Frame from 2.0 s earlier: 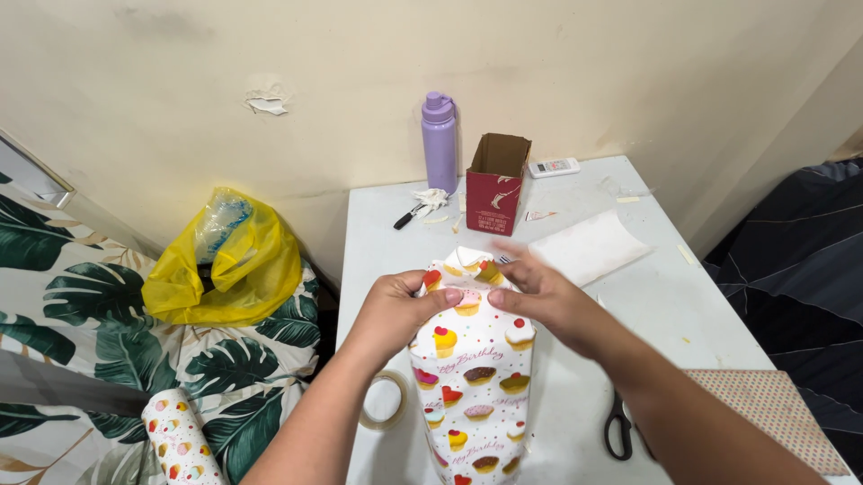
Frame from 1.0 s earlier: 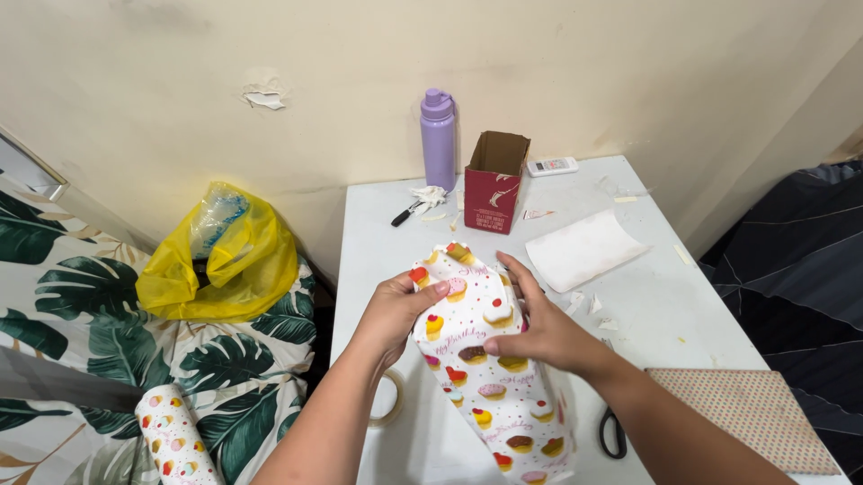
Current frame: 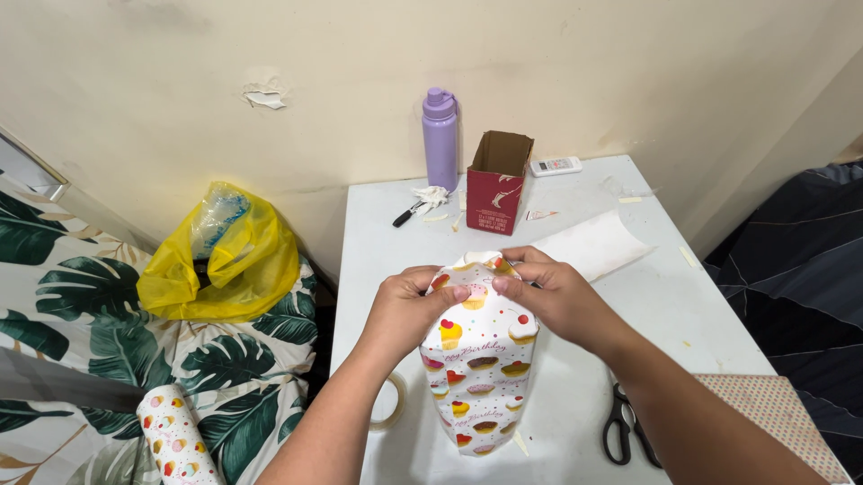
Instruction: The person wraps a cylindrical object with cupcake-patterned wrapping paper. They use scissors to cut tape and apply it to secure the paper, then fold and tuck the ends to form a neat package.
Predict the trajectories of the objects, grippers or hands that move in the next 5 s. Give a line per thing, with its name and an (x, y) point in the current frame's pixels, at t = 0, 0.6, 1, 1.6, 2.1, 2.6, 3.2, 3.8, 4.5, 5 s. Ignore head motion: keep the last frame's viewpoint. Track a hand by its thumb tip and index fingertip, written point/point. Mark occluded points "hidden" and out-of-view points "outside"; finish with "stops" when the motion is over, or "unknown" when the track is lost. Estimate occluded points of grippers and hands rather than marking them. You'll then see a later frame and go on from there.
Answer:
box wrapped in cupcake-patterned paper: (479, 353) (472, 357) (477, 344) (473, 324) (485, 353) (456, 317) (464, 282) (485, 351) (486, 330) (500, 332)
left hand: (465, 291)/(463, 286) (454, 278)/(463, 287) (456, 286)/(456, 295) (459, 294)/(439, 278) (470, 318)/(457, 314) (435, 338)/(445, 319) (402, 336)/(421, 307) (478, 382)/(467, 339) (469, 411)/(469, 402) (476, 430)/(473, 429)
right hand: (495, 283)/(487, 290) (494, 282)/(480, 293) (491, 288)/(481, 293) (492, 295)/(500, 303) (505, 332)/(509, 333) (491, 331)/(501, 338) (503, 368)/(516, 372) (515, 366)/(526, 370) (510, 415)/(515, 409) (524, 438)/(516, 429)

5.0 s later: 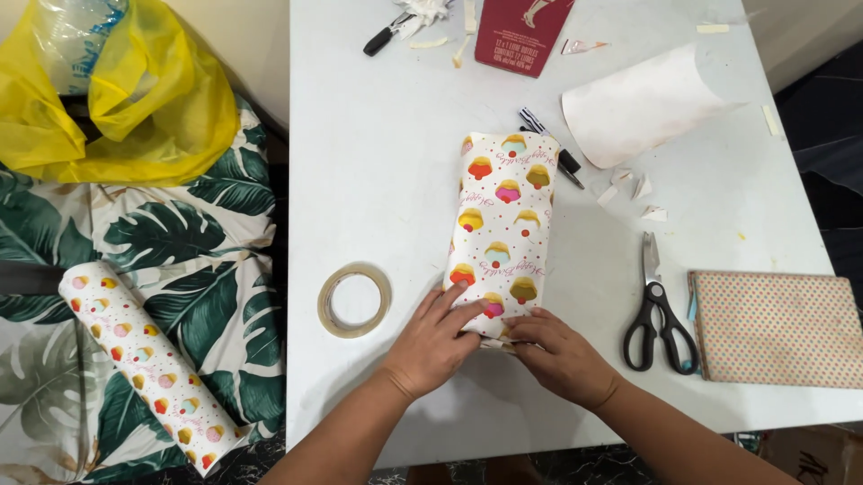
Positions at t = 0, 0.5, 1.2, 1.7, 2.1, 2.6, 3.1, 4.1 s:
box wrapped in cupcake-patterned paper: (502, 237) (497, 236) (507, 223) (507, 209) (504, 217) (508, 215) (507, 213) (506, 221)
left hand: (467, 347)/(464, 346) (469, 345)/(462, 343) (491, 324)/(489, 319) (490, 300)/(449, 221) (494, 298)/(451, 223) (500, 293)/(457, 220) (498, 292)/(456, 219) (502, 299)/(460, 223)
right hand: (520, 354)/(513, 346) (512, 347)/(512, 326) (515, 327)/(511, 316) (515, 304)/(511, 297) (510, 398)/(511, 386) (405, 453)/(401, 439) (411, 445)/(417, 418) (438, 484)/outside

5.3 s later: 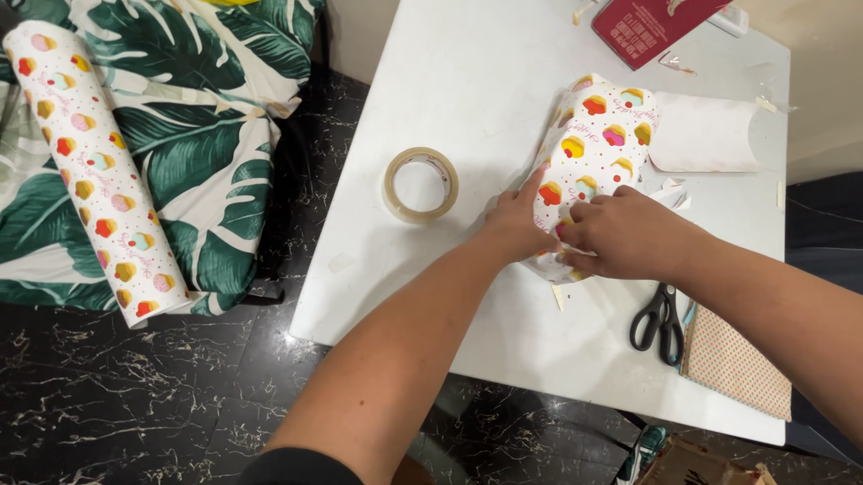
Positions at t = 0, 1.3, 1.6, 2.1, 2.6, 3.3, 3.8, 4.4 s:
box wrapped in cupcake-patterned paper: (593, 172) (589, 175) (600, 172) (605, 180) stops
left hand: (555, 252)/(538, 167) (549, 246)/(532, 166) (554, 245)/(532, 168) (547, 230)/(536, 174) (542, 232)/(531, 183) (544, 235)/(534, 188) (536, 237)/(534, 194) (542, 233)/(530, 196)
right hand: (569, 261)/(569, 243) (575, 230)/(645, 188) (483, 393)/(482, 382) (372, 370)/(362, 356) (379, 374)/(372, 381) (582, 279)/(579, 276) (549, 265)/(557, 262) (547, 252)/(563, 241)

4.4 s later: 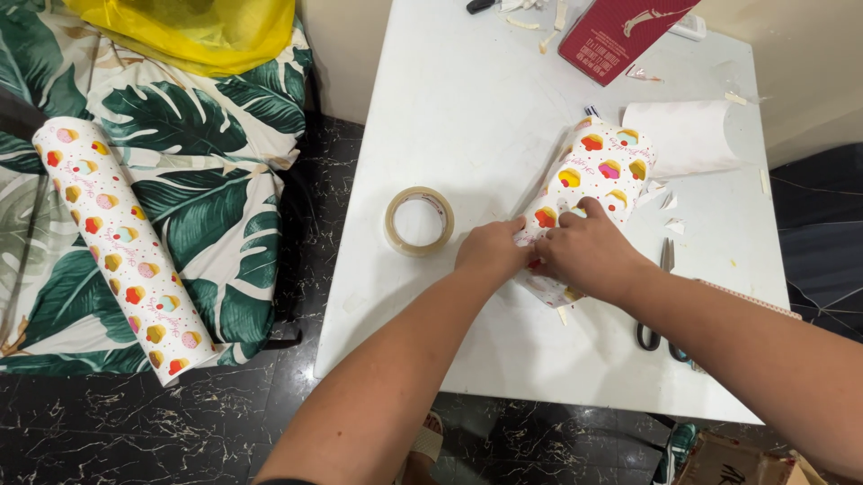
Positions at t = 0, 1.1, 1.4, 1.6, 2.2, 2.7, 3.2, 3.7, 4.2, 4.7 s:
box wrapped in cupcake-patterned paper: (587, 202) (581, 199) (583, 201) (572, 209) (577, 222) (595, 222) (569, 234) (570, 242) (576, 246) (560, 259)
left hand: (536, 253)/(520, 219) (524, 252)/(510, 223) (520, 251)/(506, 224) (513, 255)/(498, 227) (543, 279)/(520, 206) (584, 276)/(574, 191) (569, 275)/(561, 231) (564, 261)/(556, 237) (553, 252)/(562, 244) (542, 222)/(532, 218)
right hand: (542, 271)/(556, 259) (513, 289)/(565, 240) (532, 289)/(563, 230) (530, 297)/(557, 233) (583, 282)/(601, 235) (591, 292)/(594, 247) (573, 285)/(570, 245) (581, 277)/(568, 257) (606, 273)/(596, 266) (600, 242)/(586, 243)

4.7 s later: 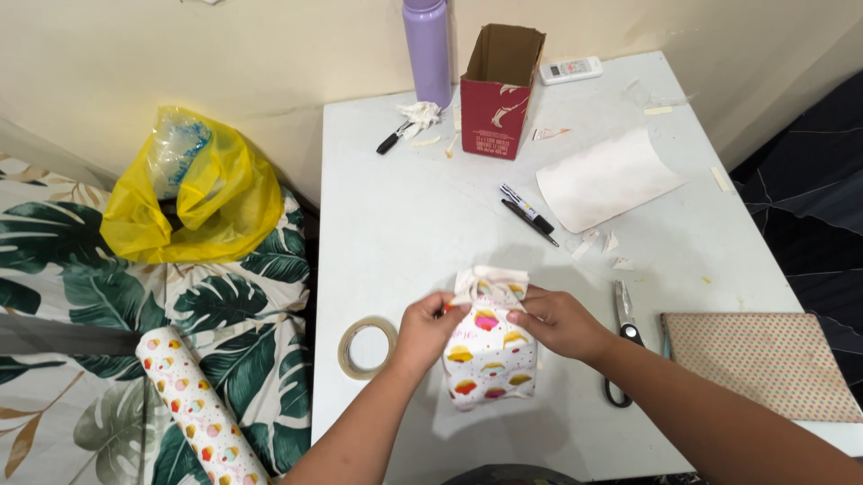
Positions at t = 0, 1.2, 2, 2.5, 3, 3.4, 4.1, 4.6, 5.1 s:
box wrapped in cupcake-patterned paper: (489, 339) (497, 361) (494, 330) (484, 342) (477, 335) (477, 332) (476, 336) (484, 339) (486, 337)
left hand: (467, 309)/(463, 305) (481, 310)/(482, 298) (481, 334)/(485, 315) (473, 335)/(471, 328) (470, 325)/(470, 312) (465, 342)/(477, 322) (474, 352)/(483, 335) (472, 340)/(479, 323) (489, 372)/(477, 315)
right hand: (512, 318)/(507, 319) (514, 315)/(499, 306) (529, 340)/(497, 318) (490, 315)/(486, 311) (493, 343)/(491, 290) (505, 335)/(490, 321) (499, 332)/(491, 345) (500, 357)/(494, 361) (506, 366)/(501, 372)

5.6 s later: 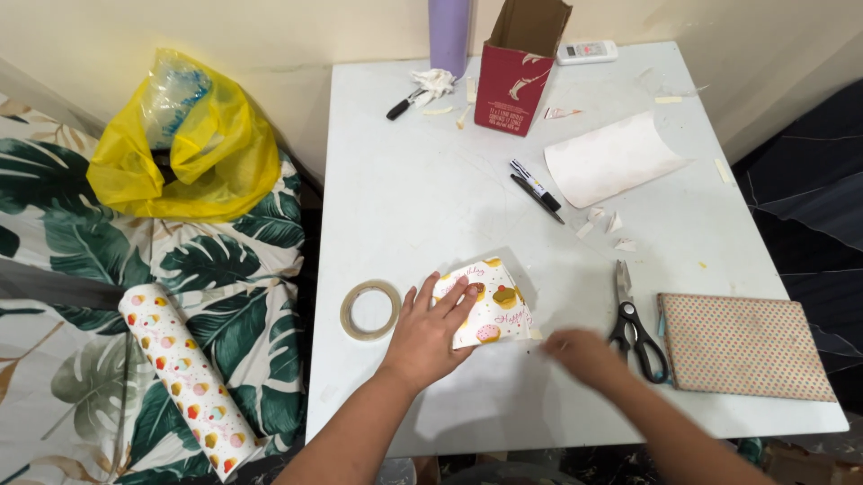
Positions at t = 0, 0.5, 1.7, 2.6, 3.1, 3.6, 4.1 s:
box wrapped in cupcake-patterned paper: (485, 304) (483, 321) (485, 306) (473, 289) stops
left hand: (472, 351)/(474, 292) (469, 365)/(490, 317) (484, 345)/(469, 274) (453, 325)/(461, 294) (443, 366)/(465, 327) (372, 339)/(371, 330) (398, 349)/(392, 331)
right hand: (540, 342)/(549, 349) (507, 353)/(483, 293) (506, 335)/(491, 297) (518, 317)/(498, 294) (514, 320)/(494, 295) (516, 320)/(494, 295) (490, 348)/(494, 284)

